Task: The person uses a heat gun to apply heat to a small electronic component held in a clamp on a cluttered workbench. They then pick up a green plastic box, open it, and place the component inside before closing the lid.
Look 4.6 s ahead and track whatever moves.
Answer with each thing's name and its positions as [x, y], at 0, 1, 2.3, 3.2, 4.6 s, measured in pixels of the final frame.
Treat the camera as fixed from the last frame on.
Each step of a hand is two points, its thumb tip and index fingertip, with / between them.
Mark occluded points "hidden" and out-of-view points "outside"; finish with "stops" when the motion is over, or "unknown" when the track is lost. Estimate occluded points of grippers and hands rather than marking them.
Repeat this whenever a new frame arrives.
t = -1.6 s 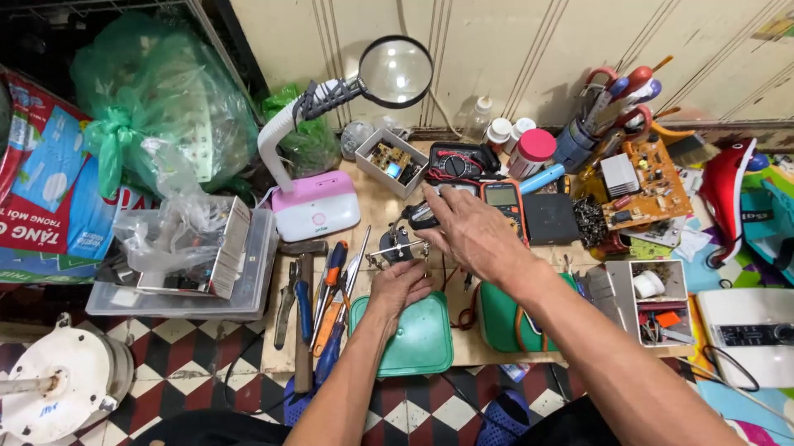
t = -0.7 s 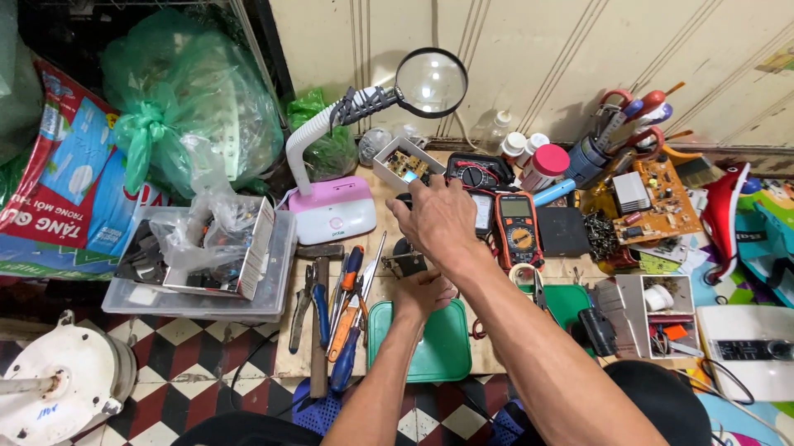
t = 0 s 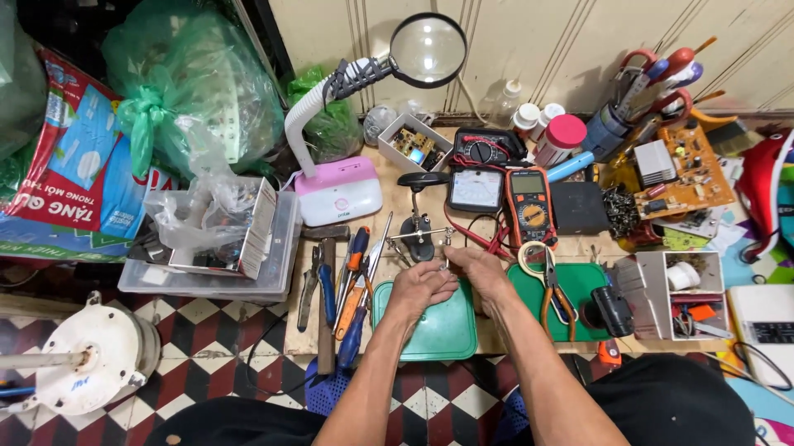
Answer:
orange soldering gun: hidden hidden hidden [659, 434] [649, 322]
left hand: [450, 273]/[447, 265] [450, 278]/[444, 269] [449, 276]/[449, 275] [466, 283]/[460, 282] [445, 263]/[442, 265]
right hand: [444, 250]/[443, 253] [442, 249]/[442, 255] [449, 251]/[449, 249] outside [586, 332]/[593, 332]

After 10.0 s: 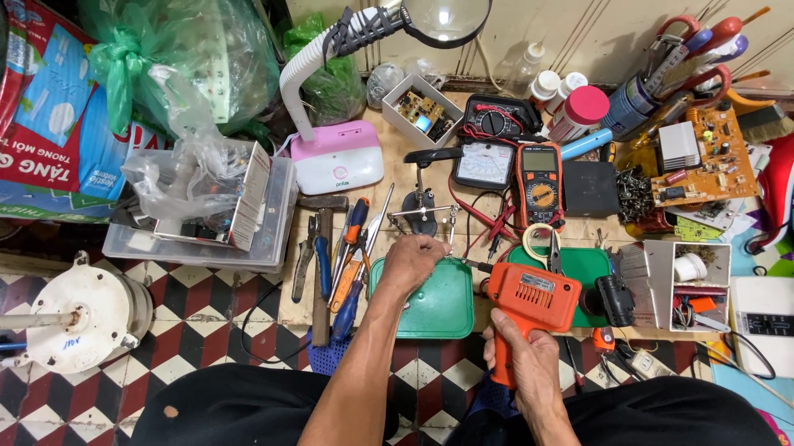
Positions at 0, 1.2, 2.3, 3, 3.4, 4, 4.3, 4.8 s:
orange soldering gun: [532, 300] [532, 299] [530, 298] [528, 299] [532, 295] [584, 308] outside outside
left hand: [452, 247]/[446, 253] [451, 246]/[447, 251] [451, 246]/[445, 251] [450, 246]/[445, 252] [450, 246]/[445, 249] [424, 240]/[430, 243] [411, 294]/[402, 273] [395, 299]/[390, 291]
right hand: [495, 312]/[493, 330] [494, 311]/[491, 333] [493, 311]/[491, 329] [492, 312]/[489, 329] [493, 308]/[486, 330] [538, 319]/[533, 322] [788, 265]/outside outside/[793, 352]

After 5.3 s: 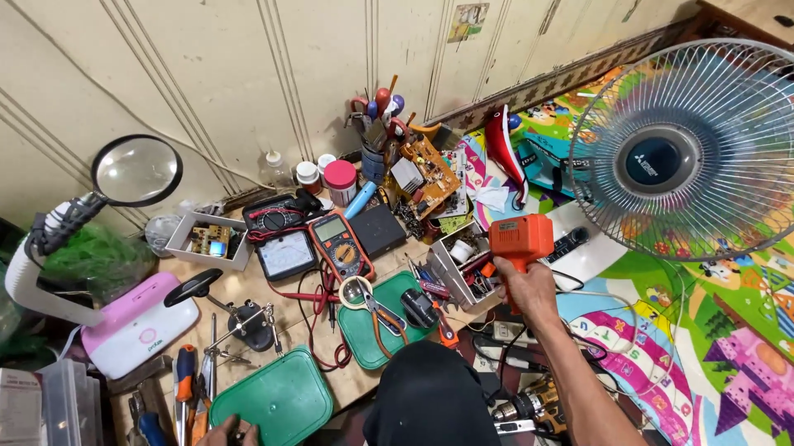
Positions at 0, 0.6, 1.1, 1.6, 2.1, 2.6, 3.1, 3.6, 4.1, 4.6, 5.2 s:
orange soldering gun: [521, 242] [513, 233] [394, 286] [346, 360] stops
left hand: [255, 419]/[237, 414] [243, 430]/[225, 420] [239, 417]/[218, 406] [258, 344]/[265, 342] [270, 345]/[276, 346] [273, 344]/[277, 350] stops
right hand: [497, 261]/[498, 279] [496, 250]/[502, 247] [367, 320]/[370, 318] [322, 388]/[324, 393] [320, 384]/[324, 399] [320, 381]/[324, 391] [321, 387]/[325, 402] [318, 384]/[322, 395] stops

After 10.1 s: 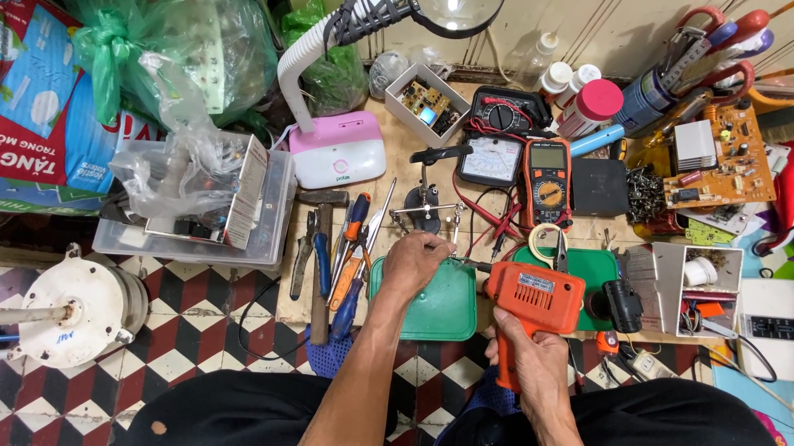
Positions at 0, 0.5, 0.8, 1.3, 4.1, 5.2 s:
orange soldering gun: [535, 300] [538, 305] [539, 303] [531, 305] outside outside
left hand: [455, 244]/[446, 251] [455, 244]/[446, 250] [454, 243]/[447, 251] [453, 243]/[448, 250] [391, 340]/[392, 332] [615, 364]/[610, 340]
right hand: [501, 309]/[492, 326] [503, 315]/[494, 332] [501, 312]/[496, 323] [495, 315]/[491, 327] outside outside

